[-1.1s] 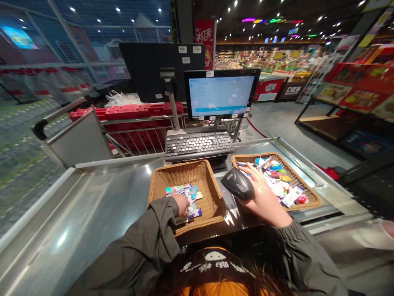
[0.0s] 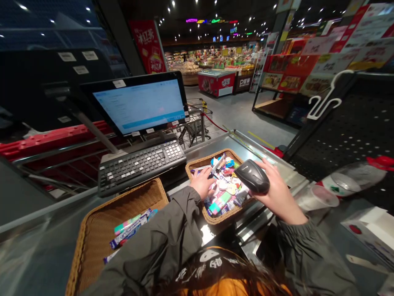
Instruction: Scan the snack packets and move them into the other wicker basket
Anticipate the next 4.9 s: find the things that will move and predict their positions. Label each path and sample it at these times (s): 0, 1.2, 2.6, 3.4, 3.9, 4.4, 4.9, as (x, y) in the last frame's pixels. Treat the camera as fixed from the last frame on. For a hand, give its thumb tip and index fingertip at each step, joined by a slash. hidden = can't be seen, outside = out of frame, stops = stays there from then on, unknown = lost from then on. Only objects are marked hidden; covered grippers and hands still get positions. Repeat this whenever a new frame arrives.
black barcode scanner: (252, 176) (227, 177) (155, 201) (169, 198) (164, 201) (162, 207) (181, 203)
cream-colored round candy packet: (230, 188) (192, 172) (111, 188) (130, 198) (138, 209) (141, 218) hidden
left hand: (213, 192)/(216, 182) (182, 177)/(184, 168) (107, 197)/(108, 184) (126, 206)/(124, 201) (136, 215)/(133, 213) (140, 220)/(139, 217) (147, 217)/(146, 212)
right hand: (250, 188)/(251, 166) (230, 189)/(224, 170) (167, 212)/(151, 198) (176, 210)/(164, 195) (172, 213)/(161, 197) (168, 220)/(159, 202) (186, 216)/(177, 195)

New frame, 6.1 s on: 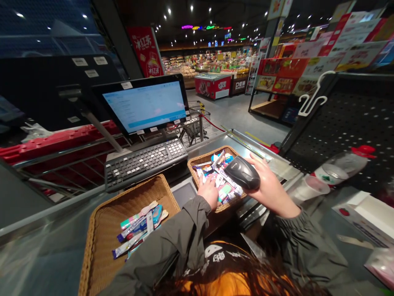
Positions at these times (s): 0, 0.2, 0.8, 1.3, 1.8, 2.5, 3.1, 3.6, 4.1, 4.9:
black barcode scanner: (242, 173) (240, 174) (231, 174) (225, 178) (209, 185) (176, 194) (180, 192) (181, 192) (184, 191) (173, 198)
green and pink candy pack: (224, 192) (224, 193) (208, 177) (194, 170) (171, 162) (155, 165) (155, 165) (154, 167) (152, 176) (157, 214)
left hand: (221, 203)/(217, 194) (220, 200)/(218, 192) (199, 185)/(199, 178) (181, 181)/(182, 172) (153, 176)/(152, 165) (136, 181)/(135, 169) (137, 180)/(136, 169) (138, 181)/(137, 170) (139, 189)/(138, 179) (147, 223)/(150, 212)
right hand: (244, 184)/(238, 168) (242, 185)/(236, 168) (231, 185)/(229, 167) (227, 189)/(222, 174) (213, 195)/(205, 179) (185, 204)/(171, 189) (191, 203)/(176, 189) (191, 203)/(178, 188) (192, 202)/(179, 186) (181, 208)/(170, 192)

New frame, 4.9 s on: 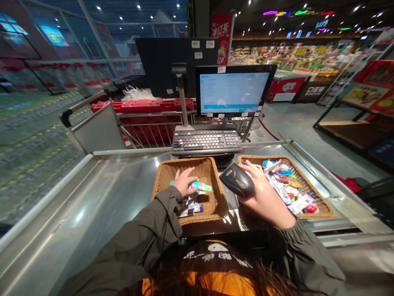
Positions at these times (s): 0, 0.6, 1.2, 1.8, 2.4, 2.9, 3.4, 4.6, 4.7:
black barcode scanner: (237, 180) (238, 181) (289, 187) (347, 197) (345, 198) (335, 195) (316, 191) (252, 177) (252, 177)
green and pink candy pack: (202, 187) (201, 202) stops
yellow lollipop: (294, 183) (294, 183) (294, 183) (294, 183) (294, 183) (288, 163) (269, 150) (228, 151) (227, 152)
left hand: (195, 189)/(198, 182) (194, 205)/(197, 197) (227, 193)/(230, 185) (282, 183)/(279, 182) (283, 178)/(280, 182) (272, 161)/(269, 164) (250, 154)/(249, 155) (211, 158)/(212, 159) (210, 158)/(212, 159)
right hand: (242, 192)/(236, 173) (242, 193)/(236, 175) (288, 200)/(288, 177) (340, 210)/(347, 187) (340, 209)/(343, 189) (332, 208)/(336, 185) (316, 206)/(316, 182) (257, 189)/(250, 171) (256, 189)/(250, 171)

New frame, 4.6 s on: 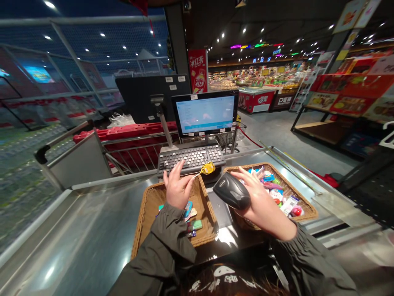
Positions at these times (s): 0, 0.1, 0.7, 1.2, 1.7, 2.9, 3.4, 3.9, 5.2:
black barcode scanner: (231, 191) (231, 191) (231, 192) (226, 193) (219, 195) (247, 197) (288, 192) (306, 191) (284, 186)
yellow lollipop: (208, 169) (208, 169) (206, 169) (197, 174) (189, 193) (194, 214) stops
long white and blue stick packet: hidden hidden hidden hidden hidden hidden (239, 188) hidden (246, 160)
left hand: (192, 178)/(195, 178) (192, 178)/(194, 178) (190, 179)/(192, 179) (182, 184)/(183, 185) (175, 199)/(176, 202) (193, 216)/(195, 214) (232, 195)/(232, 189) (253, 178)/(251, 178) (232, 163)/(230, 172)
right hand: (238, 202)/(229, 185) (237, 203)/(228, 186) (237, 203)/(228, 186) (232, 204)/(223, 187) (227, 208)/(216, 189) (251, 210)/(244, 189) (288, 203)/(286, 183) (304, 201)/(304, 182) (285, 197)/(281, 177)

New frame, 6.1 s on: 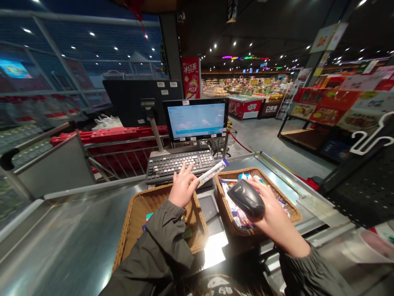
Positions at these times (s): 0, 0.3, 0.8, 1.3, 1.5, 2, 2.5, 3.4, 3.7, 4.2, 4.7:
black barcode scanner: (246, 198) (242, 201) (239, 202) (227, 201) (222, 201) (215, 204) (210, 201) (258, 195) (275, 192) (280, 190) (268, 192)
long white and blue stick packet: (212, 172) (209, 174) (200, 176) (179, 188) (174, 193) (172, 215) (169, 224) hidden hidden hidden hidden
slim tan snack stick: hidden hidden hidden hidden hidden hidden hidden hidden hidden (246, 180) (237, 171)
left hand: (198, 180)/(197, 187) (194, 181)/(194, 189) (185, 184)/(184, 193) (166, 196)/(166, 203) (161, 201)/(161, 208) (160, 219)/(160, 225) (164, 233)/(165, 235) (229, 196)/(227, 190) (252, 187)/(245, 182) (245, 183)/(244, 182) (228, 173)/(228, 171)
right hand: (249, 210)/(243, 187) (245, 212)/(239, 188) (243, 212)/(236, 193) (230, 212)/(223, 192) (225, 212)/(218, 193) (217, 216)/(212, 193) (213, 214)/(208, 193) (258, 206)/(256, 187) (273, 201)/(273, 182) (278, 200)/(277, 182) (268, 202)/(265, 182)

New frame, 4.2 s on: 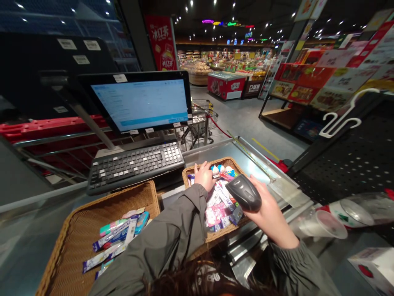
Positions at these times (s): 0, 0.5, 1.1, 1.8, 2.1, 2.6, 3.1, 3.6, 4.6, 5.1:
black barcode scanner: (244, 193) (228, 199) (182, 202) (147, 225) (144, 226) (153, 215) (150, 215) (150, 218) (232, 197) (251, 190)
slim tan snack stick: (215, 176) (198, 172) (149, 182) (126, 199) (121, 200) (118, 222) (121, 242) (132, 266) hidden hidden
left hand: (214, 179)/(213, 178) (186, 177)/(187, 173) (133, 193)/(135, 188) (109, 210)/(112, 205) (105, 212)/(107, 208) (102, 234)/(102, 231) (111, 249)/(111, 245) (123, 273)/(125, 263) (186, 204)/(186, 195) (217, 195)/(220, 193)
right hand: (241, 205)/(242, 183) (228, 211)/(226, 188) (187, 216)/(178, 194) (156, 240)/(143, 217) (153, 239)/(140, 217) (160, 228)/(150, 205) (154, 230)/(146, 209) (153, 232)/(146, 210) (230, 210)/(232, 185) (247, 202)/(250, 181)

